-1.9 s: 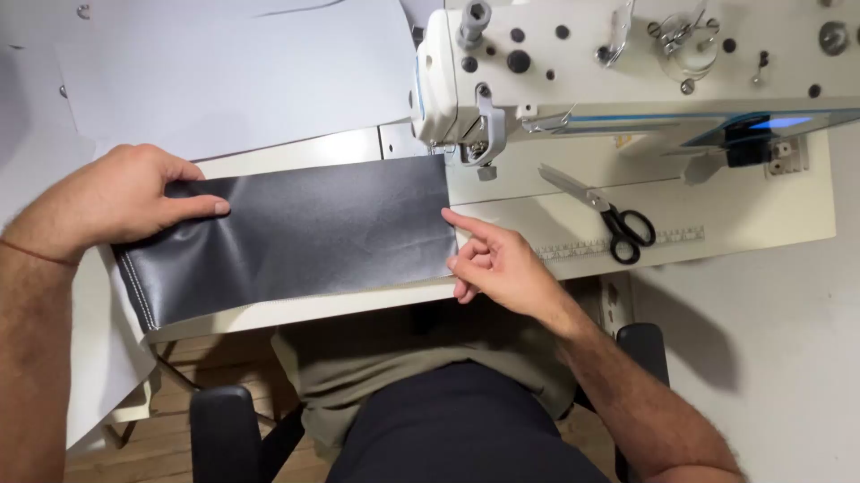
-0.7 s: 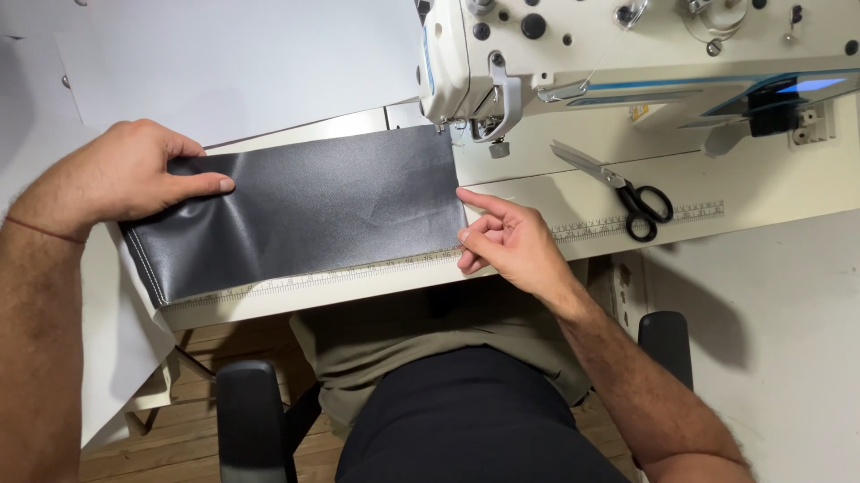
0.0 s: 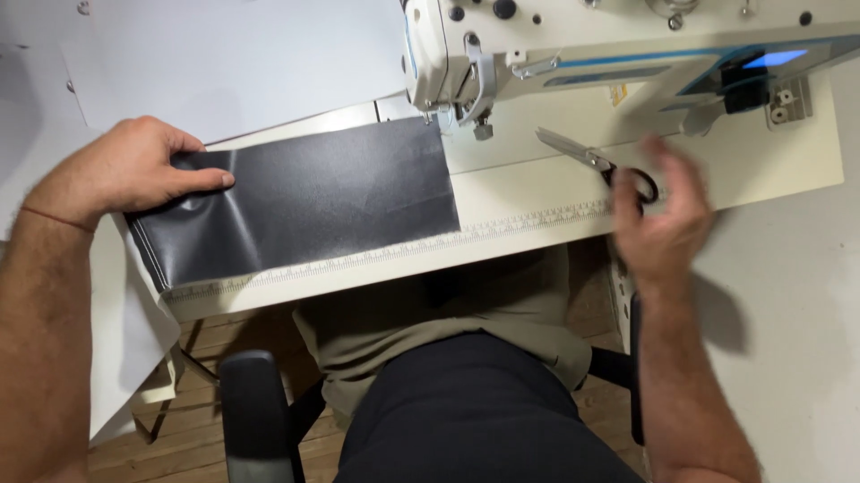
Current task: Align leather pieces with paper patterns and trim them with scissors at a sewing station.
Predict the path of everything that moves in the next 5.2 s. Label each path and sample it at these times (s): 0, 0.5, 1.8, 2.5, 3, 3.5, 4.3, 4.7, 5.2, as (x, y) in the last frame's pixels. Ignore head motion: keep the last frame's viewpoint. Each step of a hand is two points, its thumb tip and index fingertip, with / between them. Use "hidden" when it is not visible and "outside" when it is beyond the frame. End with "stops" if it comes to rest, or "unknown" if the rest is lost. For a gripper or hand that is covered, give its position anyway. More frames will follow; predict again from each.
black leather piece: (296, 201) (303, 202) (288, 195) (288, 194) (284, 194) (283, 191) (280, 182) (283, 177) (280, 169)
left hand: (230, 182)/(210, 195) (233, 181)/(200, 173) (439, 198)/(406, 123) (439, 198)/(406, 122) (438, 200)/(406, 125) (437, 195)/(404, 121) (436, 182)/(402, 109) (438, 177)/(408, 104) (437, 169)/(406, 96)
right hand: (621, 168)/(646, 142) (639, 167)/(662, 138) (631, 161)/(659, 130) (620, 165)/(639, 143) (629, 158)/(655, 132) (432, 267)/(441, 206) (424, 266)/(443, 195) (422, 262)/(443, 189) (418, 261)/(442, 181)

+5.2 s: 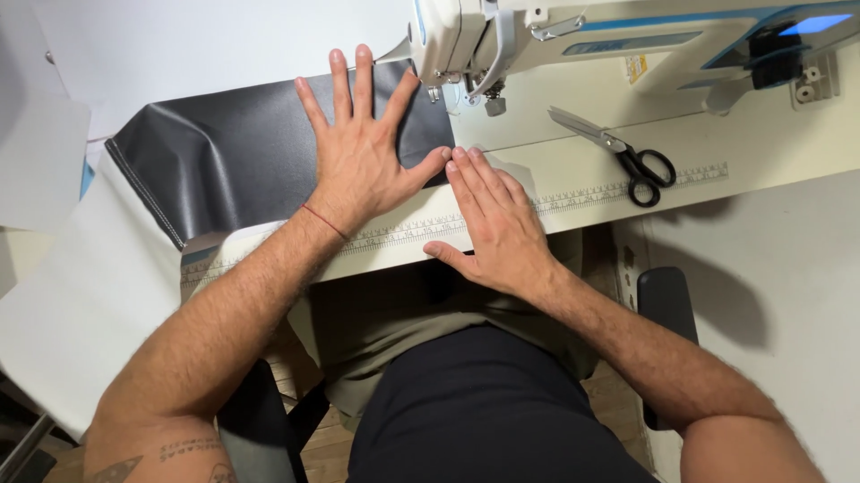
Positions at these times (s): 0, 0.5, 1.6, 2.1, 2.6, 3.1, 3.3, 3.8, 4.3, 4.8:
black leather piece: (279, 148) (272, 132) (279, 135) (276, 135) (276, 133) (279, 127) (274, 129) (277, 125) (279, 110) (268, 97)
left hand: (445, 149)/(413, 70) (447, 142)/(408, 47) (406, 169)/(409, 154) (414, 154)/(420, 132) (414, 152)/(415, 138) (419, 155)/(427, 139) (416, 157)/(429, 141) (414, 162)/(426, 140) (411, 150)/(426, 129) (405, 130)/(422, 111)
right hand: (425, 246)/(450, 162) (422, 236)/(448, 149) (451, 158)/(446, 143) (451, 154)/(443, 145) (443, 149)/(440, 144) (448, 159)/(441, 147) (452, 157)/(441, 145) (450, 179)/(442, 149) (446, 179)/(443, 138) (444, 174)/(442, 120)

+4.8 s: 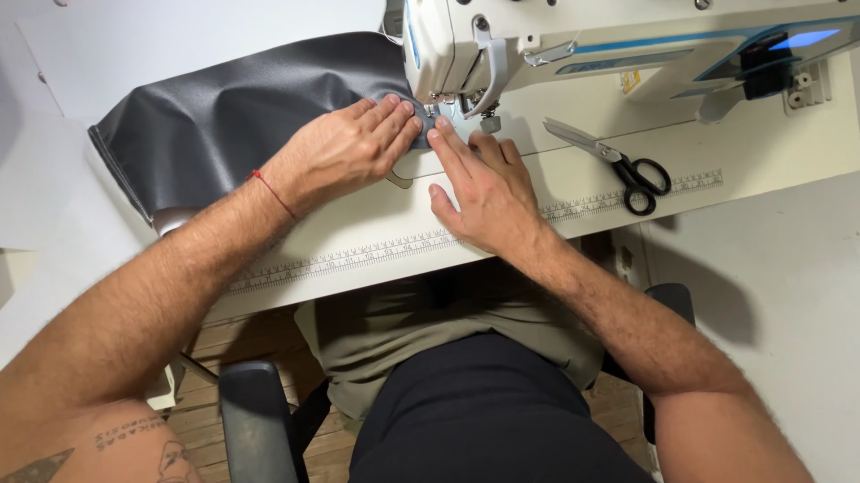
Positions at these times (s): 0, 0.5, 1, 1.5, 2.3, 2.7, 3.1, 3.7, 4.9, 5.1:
black leather piece: (258, 114) (254, 98) (256, 83) (255, 89) (232, 104) (220, 117) (209, 130) (200, 150) (207, 141) (205, 89)
black-handled scissors: (614, 158) (614, 158) (614, 158) (614, 158) (614, 158) (614, 153) (616, 163) (416, 208) (591, 164) (591, 159)
white panel with dark seam: (74, 248) (74, 248) (74, 248) (74, 248) (74, 248) (74, 248) (74, 248) (74, 248) (74, 248) (176, 235)
left hand: (396, 142)/(413, 123) (388, 118)/(421, 101) (387, 98)/(411, 80) (391, 107)/(412, 90) (375, 81)/(385, 53) (350, 81)/(358, 52) (334, 77)/(337, 51) (316, 90)/(323, 56) (228, 191)/(230, 215) (151, 100)/(158, 122)
right hand: (437, 185)/(433, 131) (644, 127)/(665, 102) (657, 155)/(687, 116) (655, 152)/(712, 103) (667, 157)/(678, 149) (645, 194)/(649, 170) (632, 212)/(647, 193) (453, 215)/(434, 273) (602, 212)/(618, 194) (602, 208)/(619, 187)

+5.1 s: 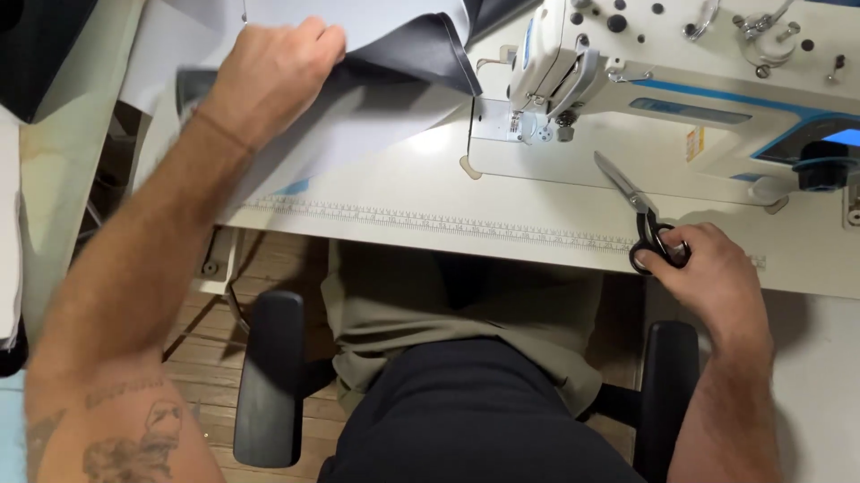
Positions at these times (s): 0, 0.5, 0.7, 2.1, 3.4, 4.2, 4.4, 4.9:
black leather piece: (356, 56) (342, 98) (337, 109) (384, 69) (368, 80) stops
black-handled scissors: (641, 208) (636, 213) (622, 210) (548, 247) stops
black and white leather panel with eyelets: hidden hidden outside outside hidden (325, 270) (332, 253) (350, 246)
white panel with dark seam: (302, 141) (192, 204) (192, 204) (287, 45) (236, 63) stops
left hand: (318, 52)/(316, 68) (362, 155)/(334, 149) (303, 203)/(270, 169) (215, 53)/(221, 35) unknown
right hand: (641, 256)/(661, 246) (636, 259)/(654, 246) (620, 246)/(632, 233) (358, 128)/(397, 71) (284, 307)/(272, 295) (414, 188)/(383, 166) (406, 200)/(416, 174) (444, 190)/(446, 165)

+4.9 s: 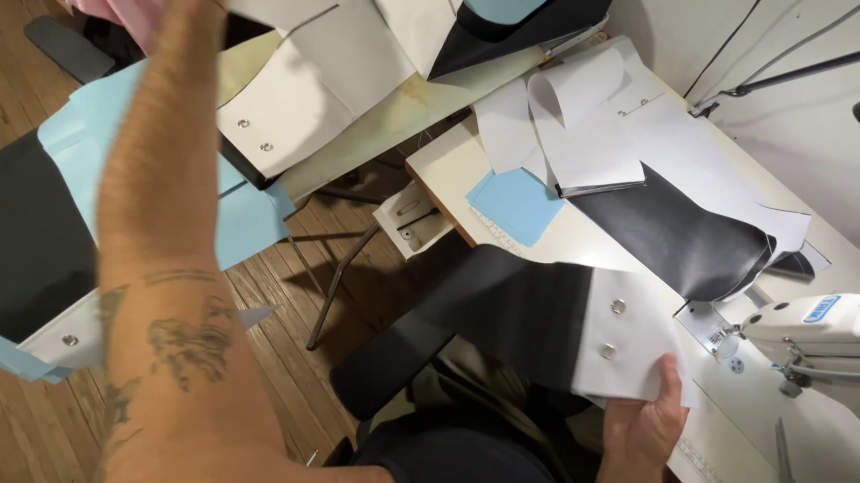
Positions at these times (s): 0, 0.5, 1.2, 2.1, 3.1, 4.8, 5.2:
black and white leather panel with eyelets: (558, 326) (562, 301) (475, 318) (505, 290) (490, 252) (737, 367) (732, 358)
plain white leather panel: (354, 111) (400, 197) (553, 397) (690, 350) (643, 355) (652, 293) (664, 391)
right hand: (674, 356)/(677, 337) (672, 350)/(702, 342) (612, 389)/(626, 339) (587, 283)/(586, 264) (551, 270)/(531, 284) outside (779, 426)/(761, 437)

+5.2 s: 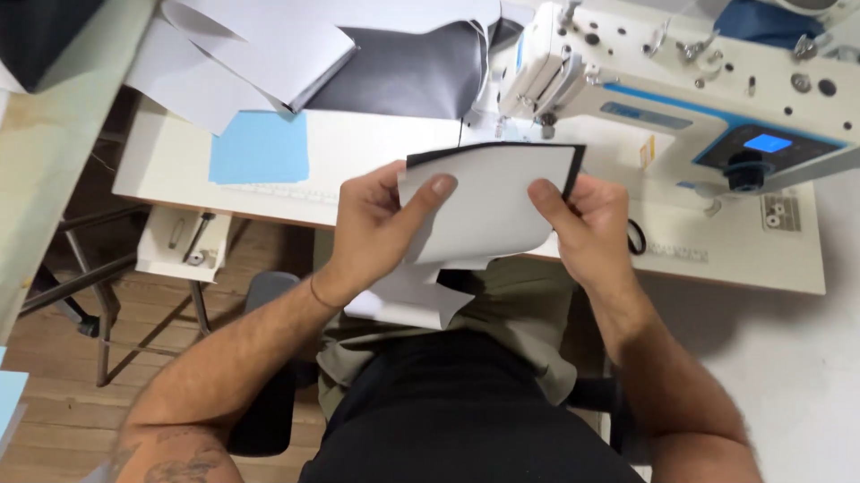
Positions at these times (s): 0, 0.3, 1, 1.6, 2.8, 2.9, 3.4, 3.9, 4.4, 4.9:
black and white leather panel with eyelets: (490, 148) (501, 204) (457, 302) (462, 299) (341, 239) (339, 239) (345, 233) (350, 226) (362, 215) (368, 217)
plain white leather panel: (484, 208) (483, 253) (479, 252) (512, 228) (390, 196) (392, 194) (393, 195) (397, 187) (405, 172) (407, 181)
left hand: (432, 184)/(423, 194) (445, 221)/(438, 228) (442, 220)/(439, 229) (485, 255)/(470, 257) (414, 137)/(394, 143) (413, 136)/(393, 142) (415, 135)/(394, 140) (420, 123)/(399, 128) (426, 113)/(402, 117) (429, 119)/(410, 128)
right hand: (529, 176)/(529, 193) (549, 239)/(544, 262) (544, 251)/(534, 277) (590, 237)/(572, 254) (486, 222)/(491, 183) (484, 221)/(489, 187) (482, 220)/(489, 188) (477, 225)/(491, 183) (480, 218)/(493, 183) (485, 216)/(498, 183)

